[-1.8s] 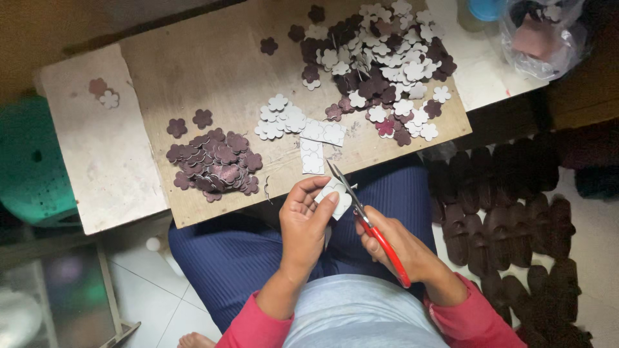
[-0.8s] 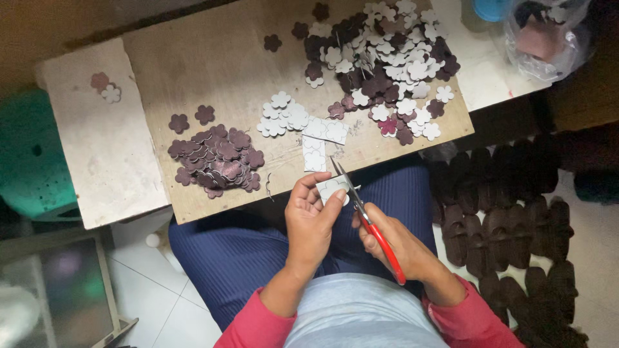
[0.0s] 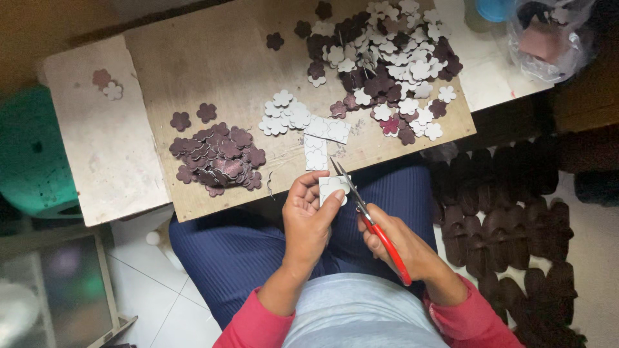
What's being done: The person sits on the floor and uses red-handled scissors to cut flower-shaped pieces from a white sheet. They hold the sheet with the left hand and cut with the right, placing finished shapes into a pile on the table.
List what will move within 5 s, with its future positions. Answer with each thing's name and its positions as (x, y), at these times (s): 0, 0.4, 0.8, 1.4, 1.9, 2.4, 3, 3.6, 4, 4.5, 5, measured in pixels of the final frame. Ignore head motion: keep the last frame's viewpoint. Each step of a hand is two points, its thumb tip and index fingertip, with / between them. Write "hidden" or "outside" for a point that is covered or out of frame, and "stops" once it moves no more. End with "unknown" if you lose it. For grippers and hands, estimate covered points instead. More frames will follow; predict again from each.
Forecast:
small white flower cutout piece: (334, 189) (330, 187) (330, 185) (331, 184) (327, 182) (324, 183) (333, 186) (347, 190) (347, 190) (341, 191) (346, 195)
left hand: (339, 194)/(327, 173) (332, 193)/(320, 172) (333, 189)/(320, 172) (332, 190)/(316, 167) (327, 188)/(305, 162) (323, 186)/(303, 162) (331, 192)/(315, 168) (349, 198)/(342, 186) (348, 199)/(341, 186) (340, 191)/(336, 182) (345, 195)/(340, 181)
right hand: (366, 238)/(362, 232) (365, 240)/(367, 236) (360, 239)/(359, 232) (362, 238)/(365, 233) (360, 242)/(369, 237) (360, 243)/(365, 240) (362, 240)/(359, 234) (370, 238)/(351, 215) (363, 239)/(360, 221) (355, 239)/(359, 225) (363, 239)/(356, 212)

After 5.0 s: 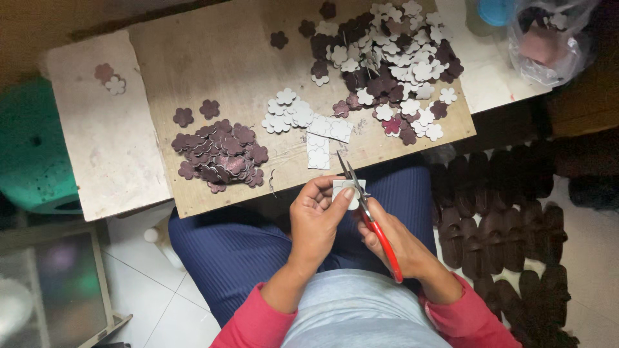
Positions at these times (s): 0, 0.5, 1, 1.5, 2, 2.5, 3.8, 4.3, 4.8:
small white flower cutout piece: (348, 192) (344, 192) (336, 191) (331, 190) (329, 180) (336, 185) (335, 184) stops
left hand: (348, 192)/(342, 179) (345, 192)/(337, 177) (337, 190)/(329, 176) (333, 189)/(325, 173) (334, 186)/(320, 166) (342, 193)/(330, 172) (337, 189)/(323, 168) (334, 189)/(317, 163) (330, 185)/(311, 159)
right hand: (365, 236)/(358, 210) (366, 237)/(359, 224) (365, 235)/(365, 233) (369, 237)/(370, 236) (363, 235)/(364, 232) (364, 233)/(359, 224) (359, 239)/(359, 224) (362, 240)/(366, 230) (362, 239)/(374, 233)

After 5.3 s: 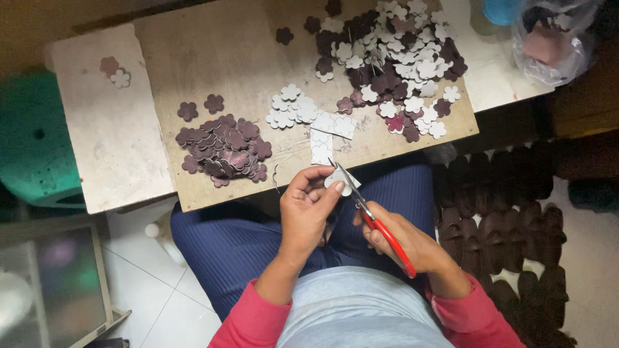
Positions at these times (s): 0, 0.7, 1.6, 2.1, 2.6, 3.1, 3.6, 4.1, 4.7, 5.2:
left hand: (338, 186)/(331, 170) (353, 193)/(345, 184) (350, 190)/(342, 176) (346, 190)/(336, 173) (339, 186)/(329, 169) (340, 184)/(326, 163) (339, 184)/(323, 160) (332, 181)/(314, 156) (342, 188)/(327, 164) (337, 186)/(318, 160)
right hand: (367, 235)/(359, 225) (367, 231)/(357, 216) (367, 232)/(357, 211) (366, 231)/(358, 219) (367, 231)/(364, 228) (364, 230)/(359, 223) (365, 232)/(361, 227) (366, 232)/(368, 231) (364, 231)/(358, 219) (364, 231)/(366, 228)

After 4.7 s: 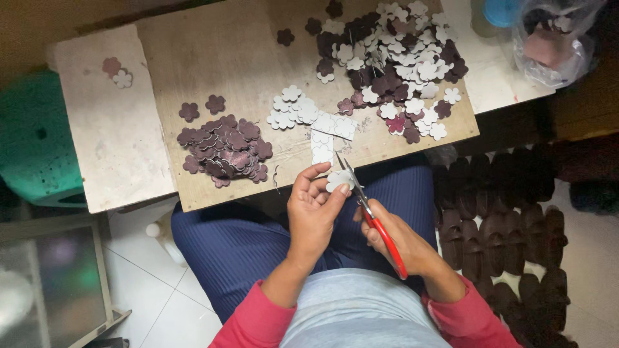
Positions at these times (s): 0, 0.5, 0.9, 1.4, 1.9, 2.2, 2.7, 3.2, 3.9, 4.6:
left hand: (343, 189)/(328, 165) (338, 187)/(320, 161) (333, 184)/(313, 158) (328, 183)/(314, 161) (341, 189)/(336, 176) (350, 193)/(349, 193) (353, 193)/(350, 195) (350, 192)/(345, 177) (344, 191)/(338, 174) (334, 183)/(329, 168)
right hand: (365, 232)/(359, 220) (366, 232)/(367, 229) (365, 235)/(373, 233) (364, 234)/(364, 233) (368, 232)/(352, 220) (367, 234)/(349, 204) (362, 231)/(355, 213) (365, 233)/(348, 200) (369, 231)/(357, 224) (365, 233)/(361, 231)

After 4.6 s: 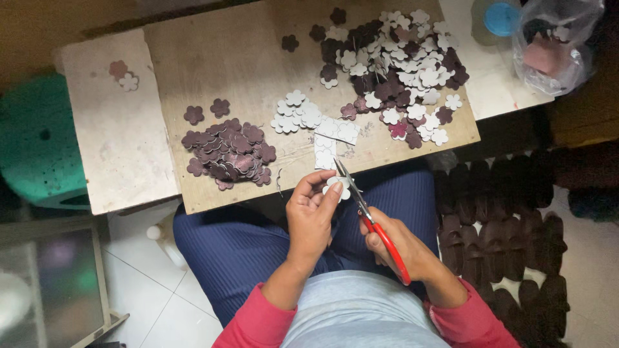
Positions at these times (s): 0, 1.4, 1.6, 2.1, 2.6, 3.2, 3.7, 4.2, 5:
small white flower cutout piece: (337, 188) (337, 183) (336, 181) (339, 183) (335, 181) (331, 182) (330, 181) (339, 185) (351, 189)
left hand: (338, 187)/(334, 173) (330, 183)/(322, 164) (340, 187)/(329, 167) (343, 191)/(331, 171) (337, 188)/(324, 167) (329, 185)/(312, 164) (325, 184)/(310, 164) (336, 190)/(329, 173) (353, 197)/(348, 197)
right hand: (370, 237)/(365, 234) (369, 234)/(362, 232) (364, 233)/(363, 230) (367, 234)/(359, 226) (368, 236)/(366, 234) (364, 240)/(372, 240) (364, 238)/(367, 240) (369, 235)/(357, 229) (363, 234)/(357, 222)

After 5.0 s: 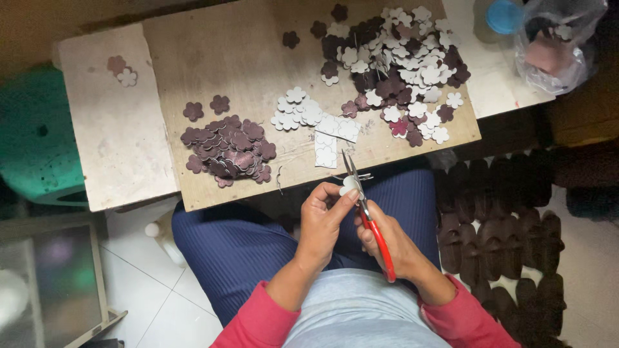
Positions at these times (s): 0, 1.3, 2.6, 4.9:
red-handled scissors: (368, 214) (368, 218) (377, 205) (367, 178)
small white flower cutout piece: (351, 187) (344, 195) (326, 171) hidden
left hand: (353, 195)/(348, 195) (343, 193)/(341, 181) (322, 181)/(313, 160) (429, 320)/(439, 321)
right hand: (363, 232)/(356, 220) (363, 233)/(362, 228) (371, 216)/(372, 223) (364, 182)/(361, 202)

